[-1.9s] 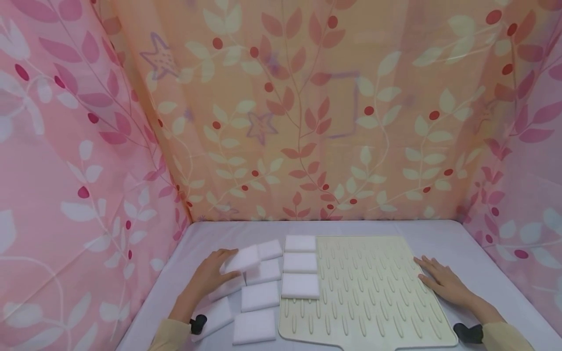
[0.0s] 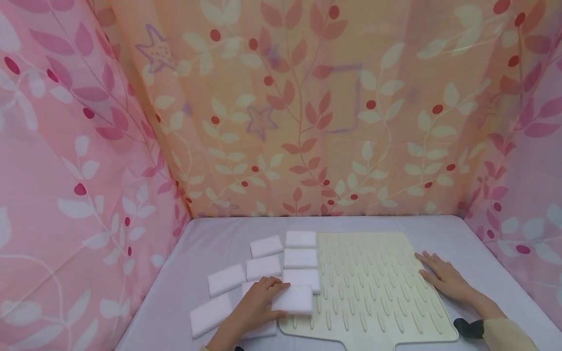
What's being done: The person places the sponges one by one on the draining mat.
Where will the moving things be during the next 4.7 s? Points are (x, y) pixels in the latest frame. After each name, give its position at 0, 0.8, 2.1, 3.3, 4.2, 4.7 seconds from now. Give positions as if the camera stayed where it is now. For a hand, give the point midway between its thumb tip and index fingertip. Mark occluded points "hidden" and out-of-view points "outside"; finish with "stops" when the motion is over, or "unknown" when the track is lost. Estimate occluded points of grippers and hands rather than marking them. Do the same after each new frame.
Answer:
white rectangular sponge: (292, 299) (303, 311) stops
left hand: (288, 302) (298, 314) (288, 309) (221, 311) (213, 314) (212, 307)

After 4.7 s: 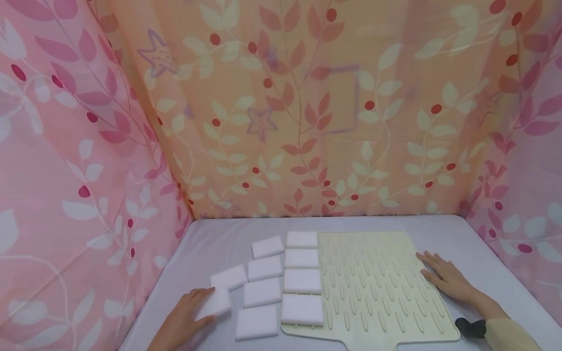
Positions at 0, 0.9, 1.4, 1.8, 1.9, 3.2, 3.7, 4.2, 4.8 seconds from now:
white rectangular sponge: (212, 304) (240, 279) (263, 268) (274, 263) (278, 261) (314, 245) (324, 241) (332, 241) (336, 239)
left hand: (213, 307) (242, 280) (261, 271) (274, 266) (279, 264) (314, 247) (323, 244) (332, 243) (335, 241)

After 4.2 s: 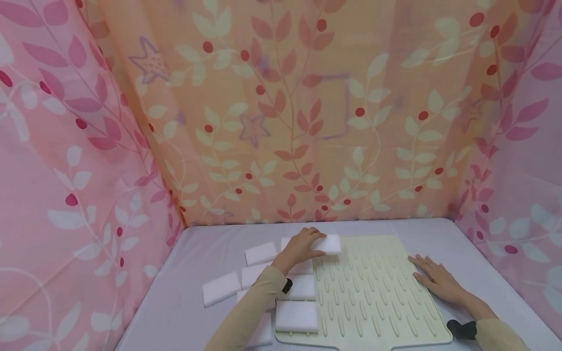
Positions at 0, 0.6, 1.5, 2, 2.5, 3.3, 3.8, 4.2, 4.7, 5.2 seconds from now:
left hand: (325, 247) (329, 245) (330, 246) (330, 245) (326, 241) (304, 250) (284, 255) (270, 262) (258, 274) (246, 289)

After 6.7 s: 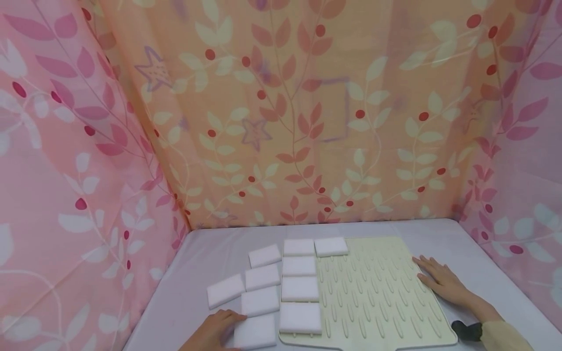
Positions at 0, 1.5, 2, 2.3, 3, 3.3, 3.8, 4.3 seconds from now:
white rectangular sponge: (255, 331) (260, 302) (279, 288) (287, 282) (311, 275) (321, 270) (333, 263) (336, 263)
left hand: (243, 337) (248, 308) (267, 294) (276, 286) (301, 278) (311, 273) (324, 266) (327, 265)

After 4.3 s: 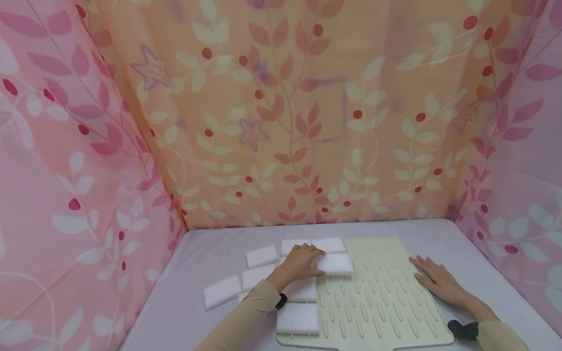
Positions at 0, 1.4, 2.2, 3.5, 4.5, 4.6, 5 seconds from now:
left hand: (325, 266) (316, 264) (293, 267) (252, 278) (224, 292) (223, 292) (219, 291)

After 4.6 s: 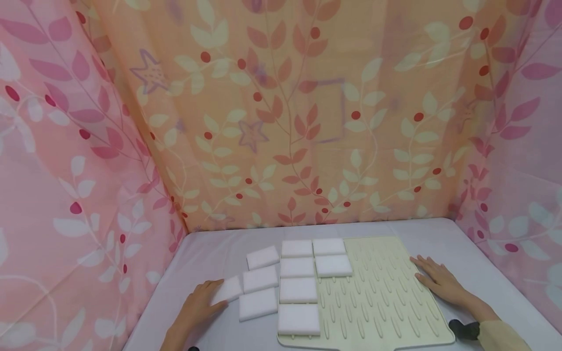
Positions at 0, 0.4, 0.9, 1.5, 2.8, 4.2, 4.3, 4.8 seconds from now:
white rectangular sponge: (227, 290) (224, 289) (227, 283) (245, 276) (299, 274) (341, 285) stops
left hand: (224, 293) (220, 293) (223, 286) (242, 278) (299, 277) (340, 288) stops

